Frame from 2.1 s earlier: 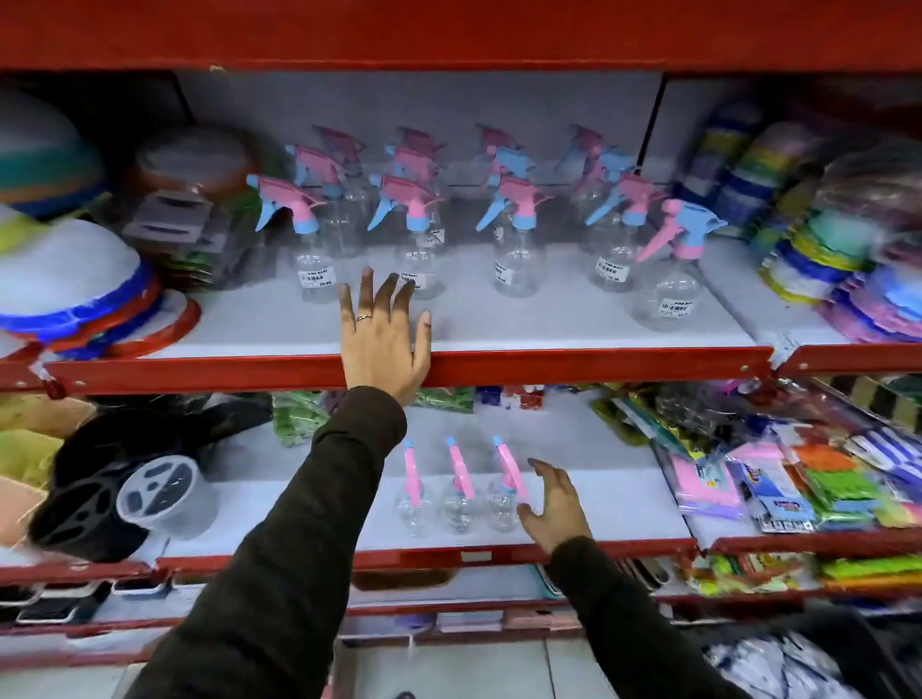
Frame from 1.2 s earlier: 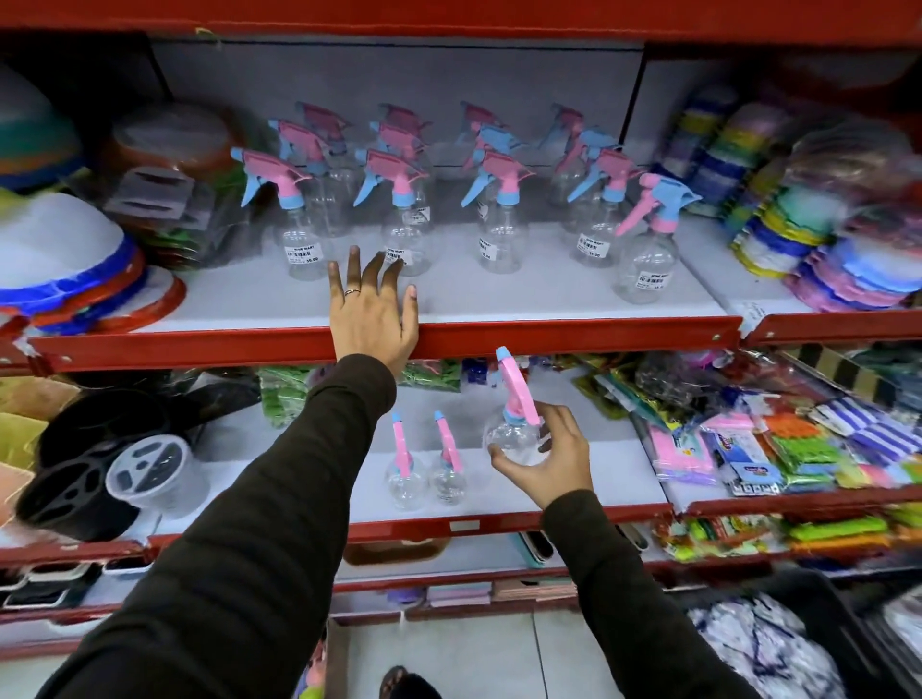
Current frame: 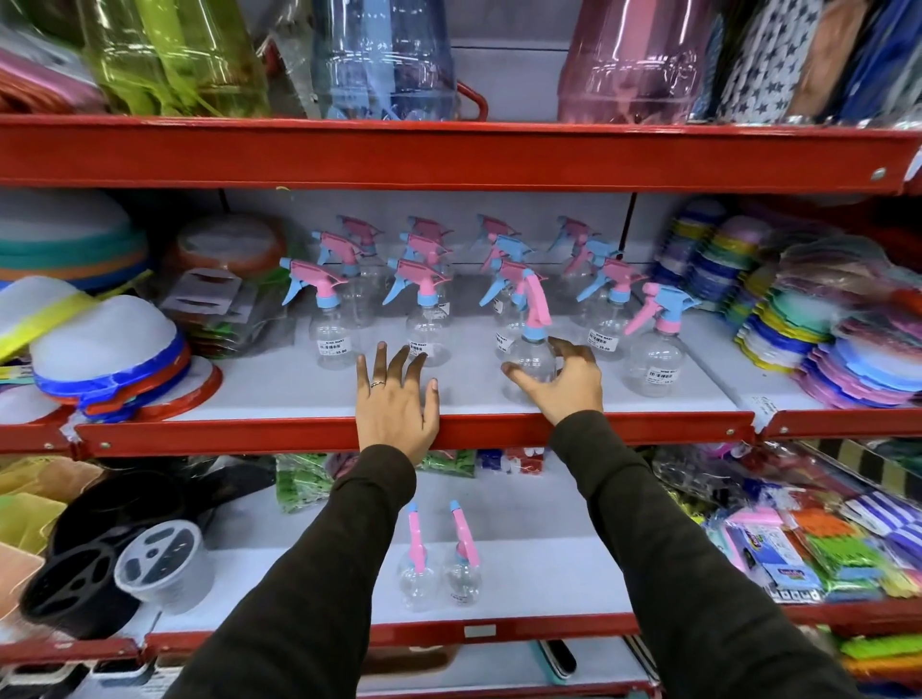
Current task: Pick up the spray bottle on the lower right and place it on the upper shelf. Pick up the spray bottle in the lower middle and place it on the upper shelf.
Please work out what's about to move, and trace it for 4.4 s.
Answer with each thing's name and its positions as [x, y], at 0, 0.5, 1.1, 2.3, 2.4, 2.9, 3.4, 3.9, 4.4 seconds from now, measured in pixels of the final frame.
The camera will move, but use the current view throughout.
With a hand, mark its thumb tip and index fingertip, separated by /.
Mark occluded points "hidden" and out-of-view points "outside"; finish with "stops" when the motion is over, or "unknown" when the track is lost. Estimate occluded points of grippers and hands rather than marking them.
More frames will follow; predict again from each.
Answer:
clear spray bottle with pink head and blue trigger: [532, 346] [534, 347] [530, 347] [503, 349] stops
clear spray bottle with pink head and blue trigger: [464, 562] [464, 562] [464, 562] [460, 557] [461, 555] [442, 512] [406, 364] [402, 352] [404, 350]
left hand: [431, 381]/[420, 359] [431, 380]/[421, 357] [431, 381]/[420, 359] [285, 379]/[279, 353] [285, 379]/[279, 352] [285, 382]/[280, 360] stops
right hand: [505, 364]/[547, 341] [517, 364]/[545, 332] [513, 366]/[544, 334] [448, 590]/[460, 556] [442, 588]/[460, 554] [415, 540]/[454, 503] [388, 384]/[429, 352] [384, 367]/[438, 338] [396, 367]/[437, 334]

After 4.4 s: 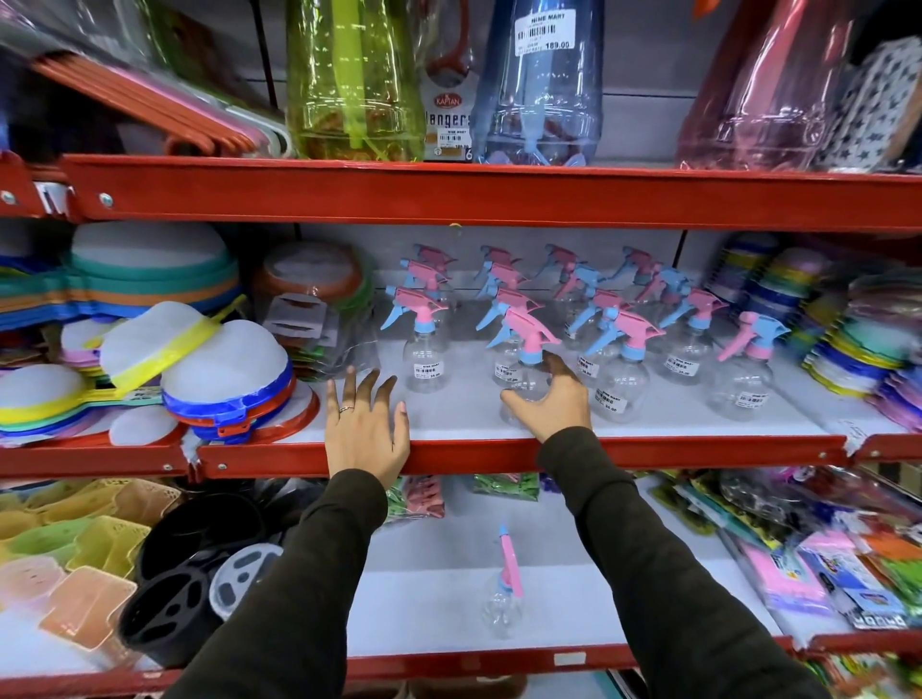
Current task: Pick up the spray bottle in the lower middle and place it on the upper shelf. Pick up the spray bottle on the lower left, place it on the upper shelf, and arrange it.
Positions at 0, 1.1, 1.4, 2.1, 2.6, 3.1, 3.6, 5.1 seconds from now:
clear spray bottle with pink head and blue trigger: [504, 592] [504, 592] [504, 592] [489, 542] [446, 432] [443, 398] [426, 377] [422, 377]
left hand: [399, 404]/[390, 383] [398, 403]/[389, 382] [398, 404]/[389, 383] [398, 404]/[388, 383] [368, 406]/[353, 378] [375, 421]/[363, 395] [361, 405]/[350, 382] [399, 402]/[398, 380]
right hand: [505, 391]/[538, 359] [519, 494]/[527, 464] [495, 609]/[515, 568] [460, 577]/[489, 533] [423, 473]/[447, 428] [419, 419]/[451, 389] [404, 400]/[440, 370] [433, 414]/[448, 380]

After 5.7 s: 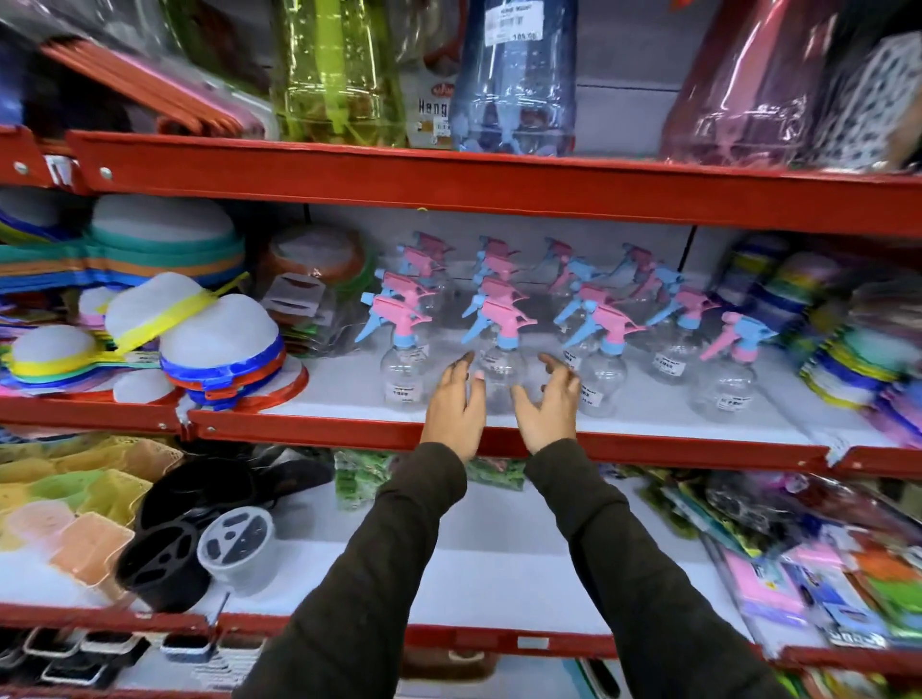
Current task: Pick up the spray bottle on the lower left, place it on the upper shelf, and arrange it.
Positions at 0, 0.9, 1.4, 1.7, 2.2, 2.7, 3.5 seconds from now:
clear spray bottle with pink head and blue trigger: [602, 366] [602, 366] [602, 366] [608, 366] [615, 372] stops
left hand: [477, 375]/[474, 354] [490, 378]/[484, 360] [585, 388]/[579, 368] [600, 373]/[590, 373] [606, 380]/[610, 390] [633, 391]/[628, 370] [716, 378]/[705, 389]
right hand: [514, 390]/[537, 361] [518, 394]/[531, 365] [619, 395]/[631, 366] [621, 396]/[626, 368] [627, 399]/[630, 370] [694, 408]/[689, 376] [744, 400]/[736, 378]

